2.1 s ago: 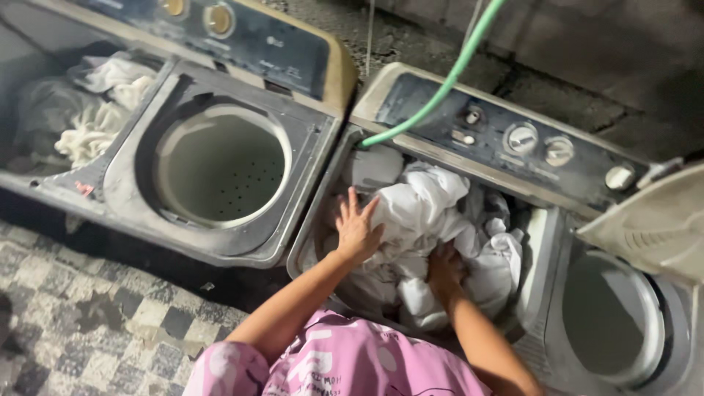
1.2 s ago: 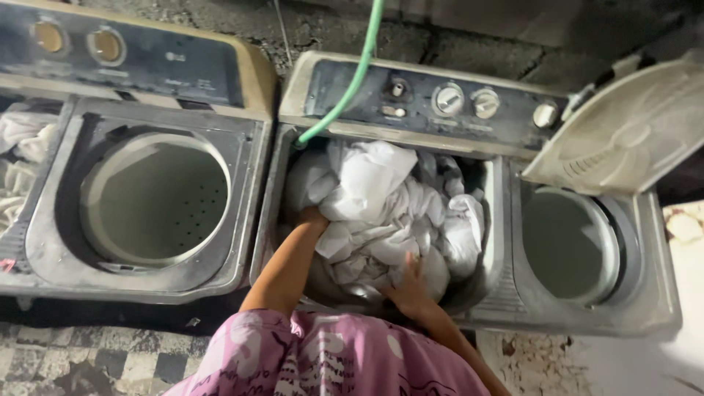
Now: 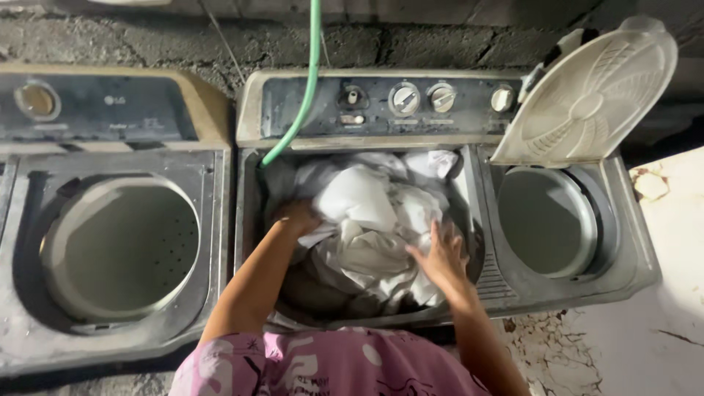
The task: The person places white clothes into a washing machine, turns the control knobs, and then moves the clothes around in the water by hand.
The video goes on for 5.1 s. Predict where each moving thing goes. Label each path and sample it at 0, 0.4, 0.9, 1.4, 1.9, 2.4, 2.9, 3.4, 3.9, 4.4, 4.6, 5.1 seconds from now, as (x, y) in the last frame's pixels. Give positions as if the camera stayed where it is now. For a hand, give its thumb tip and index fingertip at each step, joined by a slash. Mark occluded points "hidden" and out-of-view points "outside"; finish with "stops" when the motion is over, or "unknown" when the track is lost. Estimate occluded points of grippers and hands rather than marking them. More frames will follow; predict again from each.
bundle of white laundry: (368, 225) (363, 214) (349, 204) (355, 211) (363, 211) (352, 216) (352, 210) (343, 213) (356, 207) (366, 187) (366, 195) (359, 198)
left hand: (318, 222)/(314, 203) (324, 248)/(324, 237) (377, 276)/(386, 266) (307, 204)/(302, 183) (324, 241)/(319, 239) (383, 273)/(389, 275) (320, 227)/(302, 216) (385, 259)/(379, 269) (323, 188)/(325, 177) (329, 216)/(321, 214) (339, 234)/(322, 217) (378, 238)/(333, 215)
right hand: (405, 247)/(434, 218) (355, 248)/(378, 208) (369, 192)/(379, 166) (384, 249)/(401, 214) (362, 230)/(385, 204) (378, 182)/(387, 167) (409, 220)/(431, 192) (386, 189)/(392, 162) (374, 190)/(375, 190) (374, 235)/(373, 204) (408, 228)/(407, 179) (383, 208)/(381, 185)

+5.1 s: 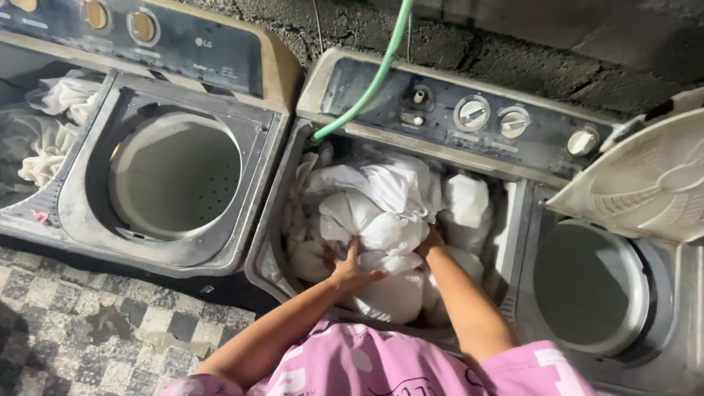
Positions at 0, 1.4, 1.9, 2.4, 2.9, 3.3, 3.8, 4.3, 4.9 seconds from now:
bundle of white laundry: (383, 225) (387, 230) (399, 215) (425, 217) (455, 210) (478, 219) (463, 229) (448, 220) (437, 229)
white and silver timer knob: (472, 113) (472, 113) (472, 113) (472, 113) (472, 113) (472, 113) (472, 113) (535, 101) (535, 119)
left hand: (385, 275)/(351, 235) (391, 291)/(367, 262) (402, 252)/(387, 234) (406, 256)/(402, 237) (438, 246)/(418, 227) (453, 250)/(431, 224) (456, 255)/(443, 230) (444, 264)/(437, 241) (435, 272)/(426, 246)
right hand: (404, 242)/(410, 219) (434, 264)/(439, 249) (432, 285)/(434, 270) (480, 137)/(482, 117) outside outside (561, 191)/(573, 162) (544, 107)/(540, 129) (526, 197)/(539, 183)

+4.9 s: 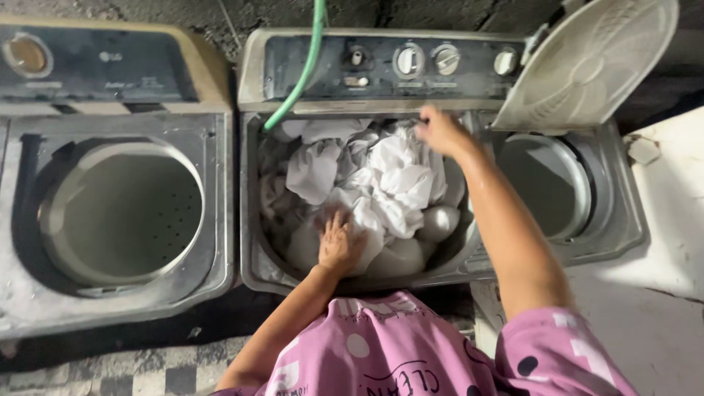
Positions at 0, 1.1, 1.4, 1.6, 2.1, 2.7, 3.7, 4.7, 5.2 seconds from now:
bundle of white laundry: (363, 196) (391, 201) (391, 201) (391, 201) (358, 188) (353, 174) stops
large wet off-white sheet: hidden (534, 244) (618, 189) (605, 179) (486, 205) (473, 215) (553, 155) (575, 153) (560, 143)
left hand: (365, 233)/(350, 212) (571, 245)/(573, 224) outside (691, 178)/(694, 125) (391, 192)/(380, 178) (428, 261)/(409, 237) (568, 145)/(533, 130) (624, 133)/(613, 124) (563, 161)/(556, 129)
right hand: (418, 132)/(425, 117) (578, 218)/(565, 224) outside outside (590, 187)/(579, 191) (456, 231)/(449, 208) (628, 138)/(620, 124) (622, 105)/(595, 112) (655, 84)/(628, 101)

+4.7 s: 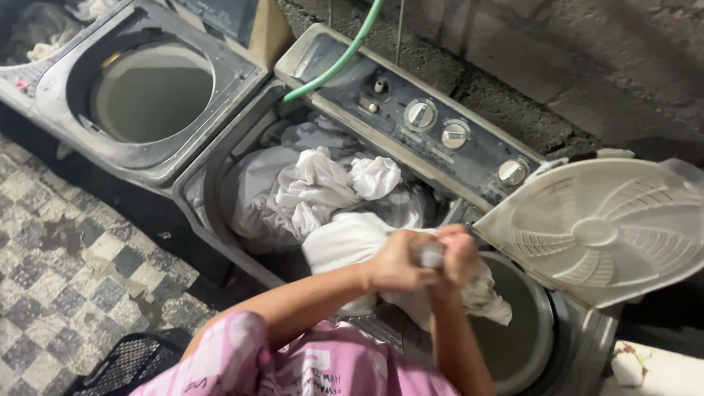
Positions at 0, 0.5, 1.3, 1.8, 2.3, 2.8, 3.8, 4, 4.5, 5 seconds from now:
large wet off-white sheet: (385, 262) (429, 266) (411, 265) (416, 254) (426, 269) (428, 266) (410, 243) (409, 242) (396, 257) (400, 256)
left hand: (436, 278)/(440, 264) (409, 279)/(424, 245) (355, 235)/(352, 232) (406, 254)/(403, 236) (428, 249)/(427, 235) (371, 205)/(361, 206) (501, 266)/(480, 275) (447, 250)/(450, 252) (349, 204)/(339, 214) (321, 237)/(319, 238)
right hand: (451, 248)/(442, 244) (564, 286)/(534, 284) (373, 226)/(398, 212) (440, 247)/(456, 239) (502, 317)/(512, 309) (366, 233)/(385, 198) (490, 305)/(489, 295) (471, 308)/(482, 291) (348, 255)/(356, 220) (340, 257)/(341, 245)

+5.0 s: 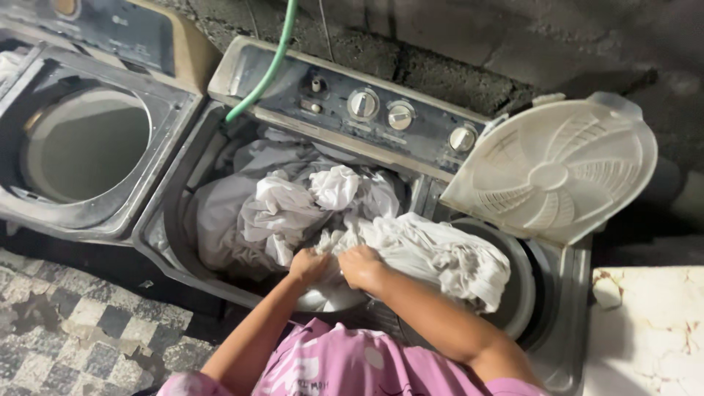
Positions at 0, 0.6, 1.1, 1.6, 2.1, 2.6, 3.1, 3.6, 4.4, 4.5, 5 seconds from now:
large wet off-white sheet: (409, 255) (379, 250) (367, 239) (388, 243) (366, 242) (377, 235) (387, 249) (404, 245) (392, 227) (382, 228) (390, 231)
left hand: (326, 259)/(324, 260) (425, 232)/(407, 240) (327, 207)/(312, 217) (329, 227)/(327, 239) (349, 214)/(349, 233) (497, 229)/(501, 232) (334, 207)/(320, 223) (344, 238)/(332, 250) (505, 227)/(497, 231) (471, 220)/(475, 209) (336, 217)/(335, 227)
right hand: (353, 277)/(350, 265) (442, 276)/(446, 251) (409, 240)/(422, 207) (350, 237)/(358, 231) (375, 241)/(376, 227) (487, 247)/(488, 239) (474, 243)/(492, 232) (367, 254)/(371, 243) (479, 250)/(487, 236) (467, 251)/(476, 242) (394, 251)/(418, 201)

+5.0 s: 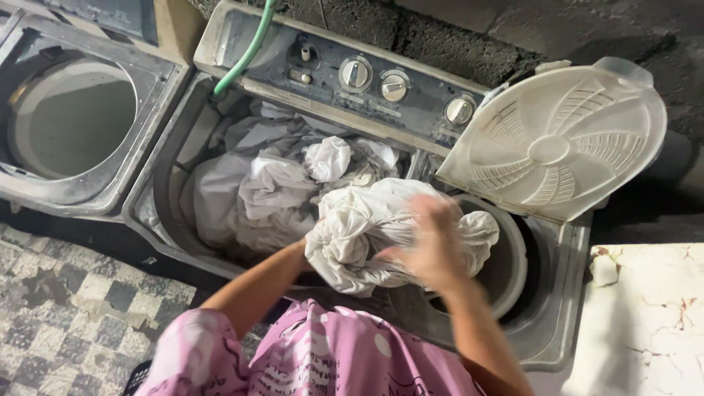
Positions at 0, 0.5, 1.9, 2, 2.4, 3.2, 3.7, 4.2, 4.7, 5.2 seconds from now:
bundle of white laundry: (264, 185) (264, 185) (264, 185) (264, 185) (264, 185) (264, 185) (264, 185) (256, 159) (236, 168) (236, 168)
large wet off-white sheet: (385, 233) (380, 230) (396, 219) (395, 217) (407, 227) (400, 222) (393, 217) (382, 205) (384, 217) (353, 209)
left hand: (331, 218)/(330, 227) (313, 205)/(335, 204) (343, 216)/(352, 217) (343, 217)/(350, 216) (429, 240)/(438, 237) (375, 218)/(372, 180) (369, 210)/(367, 188) (283, 189)/(284, 161) (350, 196)/(323, 179) (333, 194)/(332, 188)
right hand: (389, 262)/(410, 209) (345, 231)/(356, 210) (327, 214)/(345, 180) (333, 212)/(347, 192) (459, 232)/(465, 229) (486, 227)/(485, 236) (436, 238)/(442, 239) (376, 196)/(385, 187) (354, 231)/(360, 218) (382, 210)/(387, 211)

